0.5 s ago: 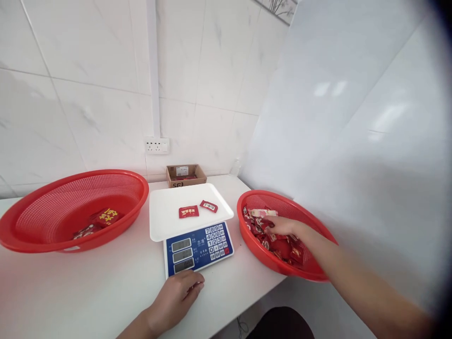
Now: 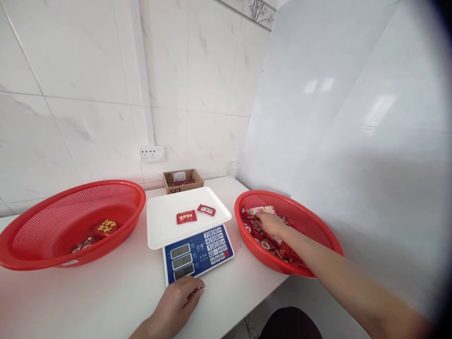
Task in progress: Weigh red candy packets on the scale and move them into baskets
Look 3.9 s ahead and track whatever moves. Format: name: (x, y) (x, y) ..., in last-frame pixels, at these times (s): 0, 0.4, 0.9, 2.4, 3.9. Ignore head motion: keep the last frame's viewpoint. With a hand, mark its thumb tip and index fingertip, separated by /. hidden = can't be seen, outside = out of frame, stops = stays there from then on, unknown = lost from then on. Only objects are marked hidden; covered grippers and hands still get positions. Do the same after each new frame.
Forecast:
small red and white candy packet: hidden (244, 189) hidden (187, 206) (187, 206)
right hand: (256, 220)/(254, 217) (247, 198)/(247, 202) (214, 206)/(203, 205) (203, 204)/(198, 197) unknown

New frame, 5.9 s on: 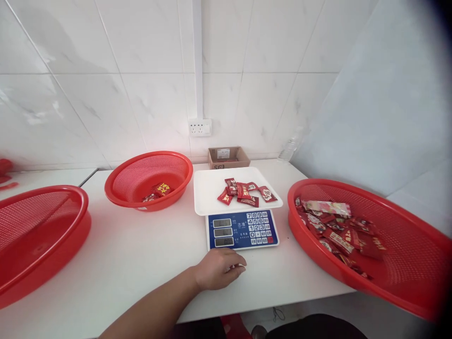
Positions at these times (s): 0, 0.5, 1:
left hand: (243, 269)/(247, 267) (243, 268)/(249, 268) (245, 256)/(250, 255)

